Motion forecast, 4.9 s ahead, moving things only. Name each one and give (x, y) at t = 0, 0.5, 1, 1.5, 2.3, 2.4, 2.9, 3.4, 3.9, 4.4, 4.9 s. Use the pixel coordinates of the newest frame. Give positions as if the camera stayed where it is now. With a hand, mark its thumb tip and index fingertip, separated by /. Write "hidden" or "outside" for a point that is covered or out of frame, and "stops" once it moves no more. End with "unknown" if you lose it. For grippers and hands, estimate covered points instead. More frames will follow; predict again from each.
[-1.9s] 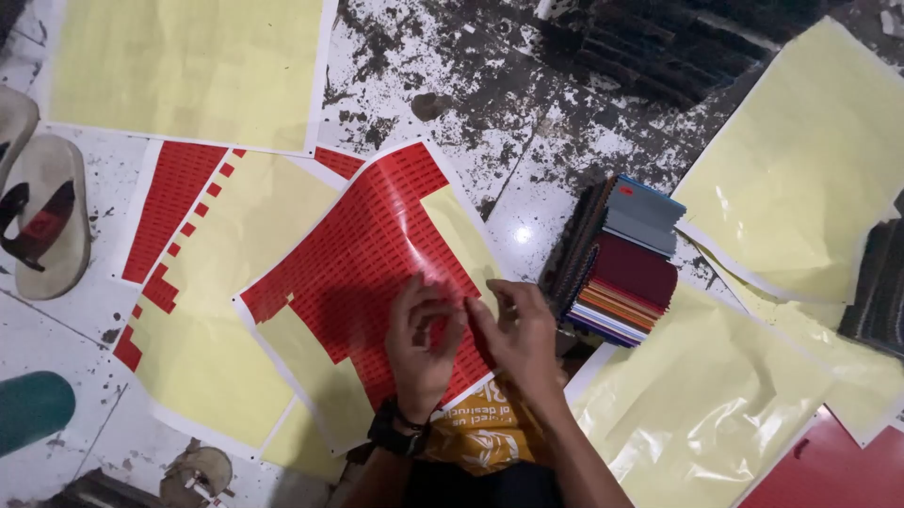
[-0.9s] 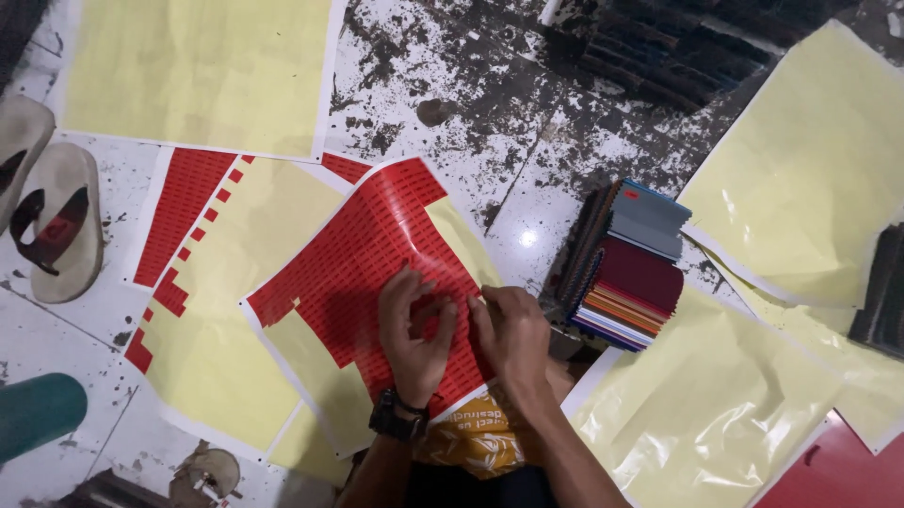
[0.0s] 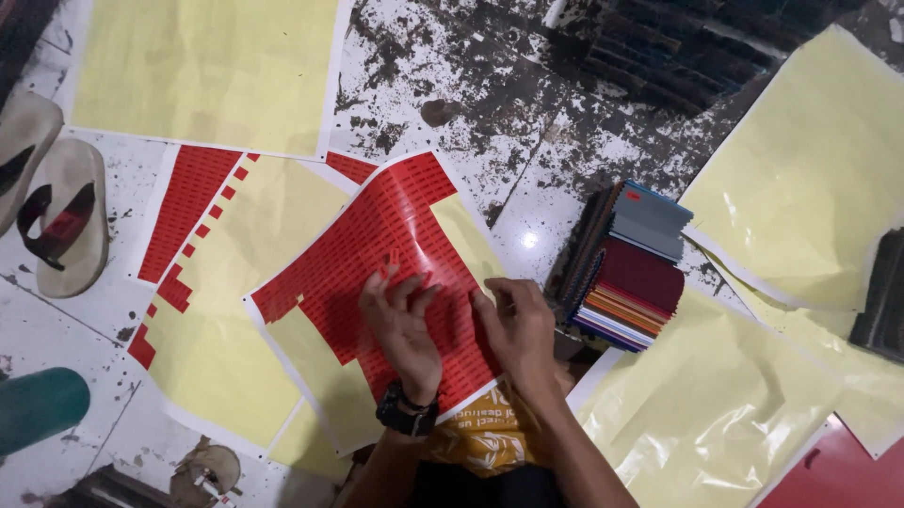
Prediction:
left hand: (382, 308)/(379, 268) (393, 292)/(394, 265) (387, 304)/(387, 267) (377, 295)/(385, 258) (381, 286)/(390, 257) (381, 287)/(391, 259) (385, 286)/(392, 259) (421, 266)/(434, 233) (603, 286)/(615, 307) (607, 240)/(622, 229) (614, 224)/(607, 221)
right hand: (477, 297)/(488, 287) (461, 336)/(461, 342) (473, 298)/(486, 281) (466, 301)/(479, 281) (459, 295)/(470, 277) (459, 296)/(472, 278) (463, 296)/(474, 284) (457, 353)/(468, 348) (629, 323)/(627, 314) (651, 218)/(658, 194) (638, 205)/(645, 209)

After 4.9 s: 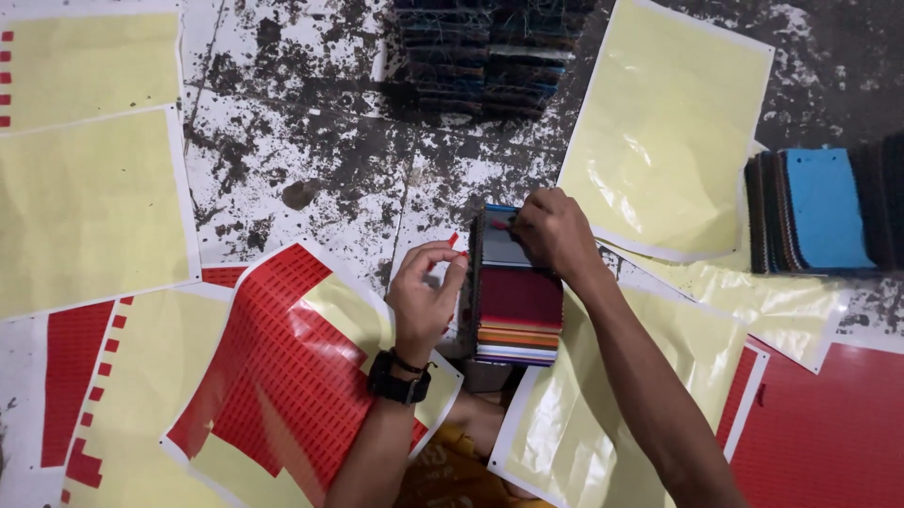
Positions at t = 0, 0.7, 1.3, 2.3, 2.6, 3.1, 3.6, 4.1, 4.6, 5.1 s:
left hand: (465, 262)/(460, 260) (468, 248)/(466, 246) (461, 238)/(461, 234) (469, 213)/(488, 224) (477, 211)/(494, 231) (457, 231)/(470, 226) (476, 232)/(487, 225) (461, 235)/(481, 212) (474, 233)/(487, 206) (460, 233)/(475, 206)
right hand: (518, 224)/(524, 227) (520, 225)/(530, 235) (515, 220)/(522, 223) (510, 242)/(503, 233) (504, 242)/(503, 239) (507, 230)/(511, 232) (514, 232)/(514, 217) (518, 240)/(524, 236) (501, 251)/(499, 246) (500, 238)/(500, 223)

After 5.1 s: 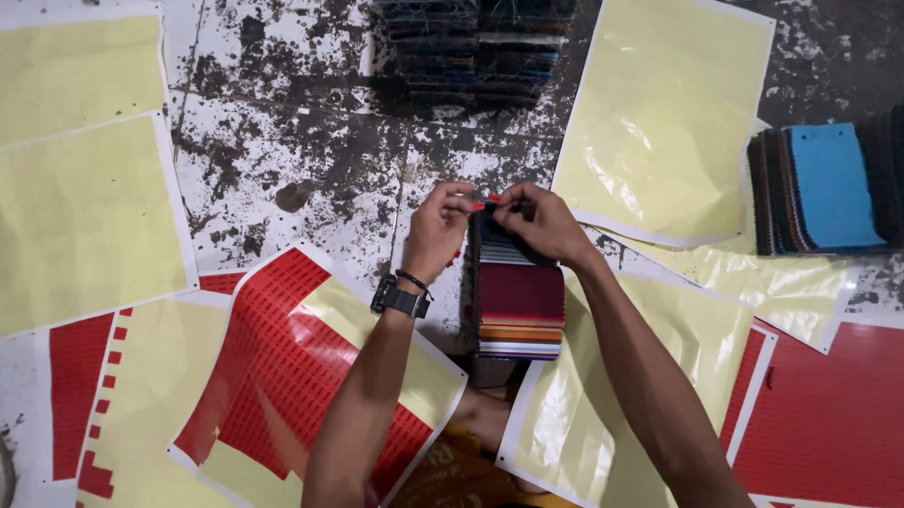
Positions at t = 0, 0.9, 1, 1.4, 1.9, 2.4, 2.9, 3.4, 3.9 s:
left hand: (458, 218)/(472, 191) (456, 224)/(469, 214) (464, 225)/(480, 217) (470, 222)/(482, 217) (460, 220)/(470, 213) (449, 212)/(463, 205) (461, 218)/(473, 213) (473, 219)/(485, 214) (468, 221)/(481, 211)
right hand: (498, 222)/(498, 207) (501, 220)/(502, 200) (503, 217)/(504, 197) (504, 221)/(503, 197) (517, 207)/(512, 189) (513, 230)/(511, 215) (501, 215)/(505, 219) (514, 220)/(516, 202) (518, 217)/(520, 208)

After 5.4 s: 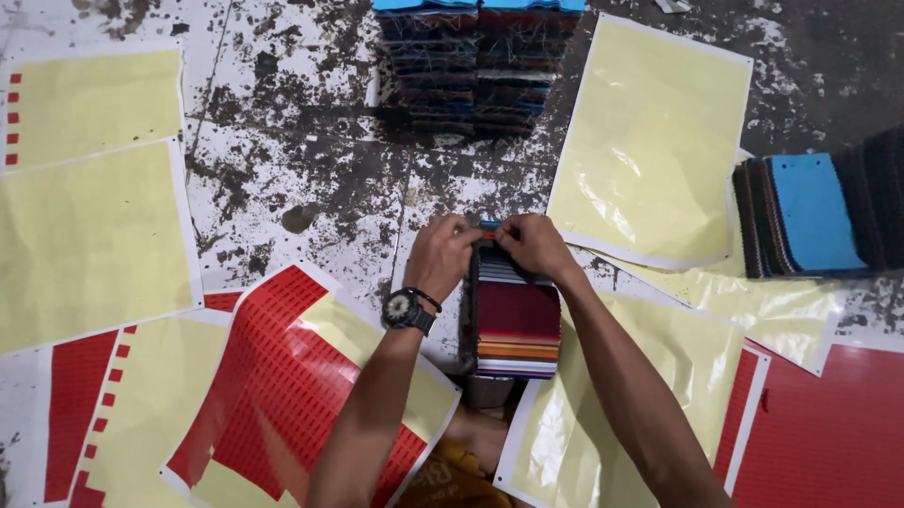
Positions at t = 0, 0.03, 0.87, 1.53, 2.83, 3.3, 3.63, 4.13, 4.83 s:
small red sticker: hidden hidden hidden (462, 255) (486, 240) (489, 240) (491, 239) hidden hidden
small red sticker: hidden hidden hidden (457, 265) hidden hidden hidden (479, 256) (488, 237)
left hand: (466, 241)/(479, 239) (470, 241)/(481, 239) (461, 248)/(474, 239) (477, 212)/(489, 204) (465, 248)/(477, 244) (468, 249)/(485, 244) (461, 247)/(471, 235) (486, 201)/(501, 199) (454, 219)/(458, 210)
right hand: (498, 239)/(502, 241) (499, 239)/(502, 241) (509, 242)/(513, 231) (522, 265)/(510, 258) (495, 243)/(500, 244) (511, 247)/(509, 236) (514, 248)/(516, 240) (498, 266)/(491, 258) (496, 243)/(499, 244)

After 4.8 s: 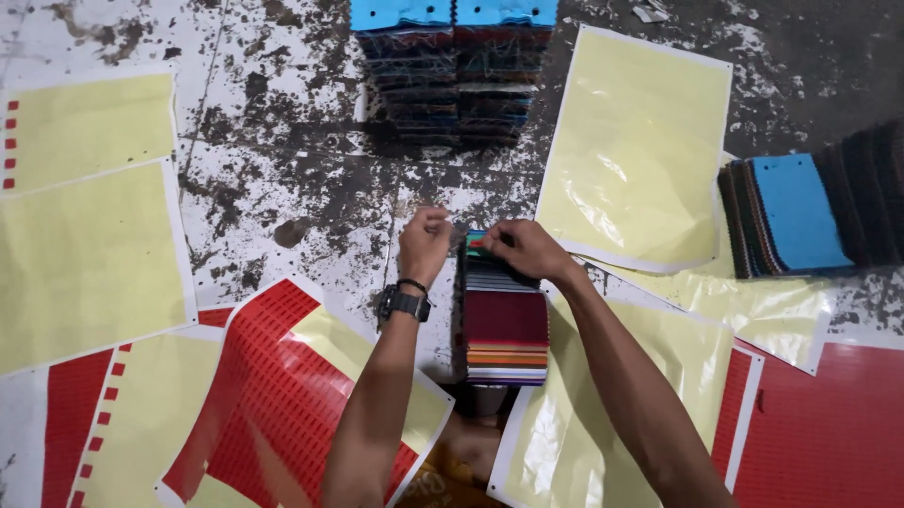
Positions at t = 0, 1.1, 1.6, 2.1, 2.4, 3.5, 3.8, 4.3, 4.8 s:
fabric swatch book: (506, 306) (505, 309) (507, 310) (507, 311) (506, 310) (505, 307) (499, 312) (501, 341) (504, 357)
left hand: (444, 226)/(448, 217) (479, 249)/(464, 233) (481, 250)/(468, 237) (478, 236)/(488, 233) (480, 231)/(489, 253) (482, 275)/(488, 242) (487, 259)/(484, 245) (482, 325)/(493, 302) (492, 343)/(505, 318)
right hand: (485, 248)/(489, 249) (500, 250)/(498, 240) (498, 251)/(497, 241) (504, 257)/(500, 248) (513, 289)/(500, 250) (505, 239)/(488, 223) (507, 274)/(511, 247) (488, 377)/(467, 379) (500, 388)/(496, 384)

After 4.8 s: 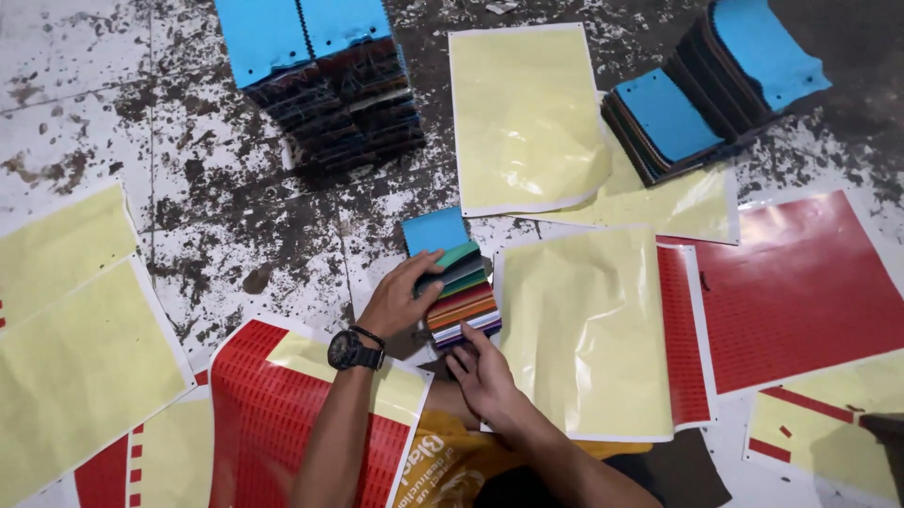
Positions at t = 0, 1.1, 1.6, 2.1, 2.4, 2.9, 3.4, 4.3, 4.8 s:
fabric swatch book: (458, 295) (431, 268) (440, 265) (443, 267) (446, 266) (436, 252) (438, 251) (373, 100) outside
left hand: (440, 284)/(444, 262) (390, 215)/(408, 204) (421, 262)/(409, 209) (415, 217)/(405, 211) (413, 219)/(401, 217) (413, 255)/(394, 224) (417, 260)/(398, 231) (364, 182)/(344, 161) (246, 24)/(245, 67)
right hand: (461, 318)/(468, 327) (443, 286)/(435, 240) (430, 238)/(421, 221) (430, 243)/(419, 226) (432, 243)/(414, 221) (449, 270)/(435, 228) (458, 276)/(445, 236) (408, 36)/(403, 23) outside

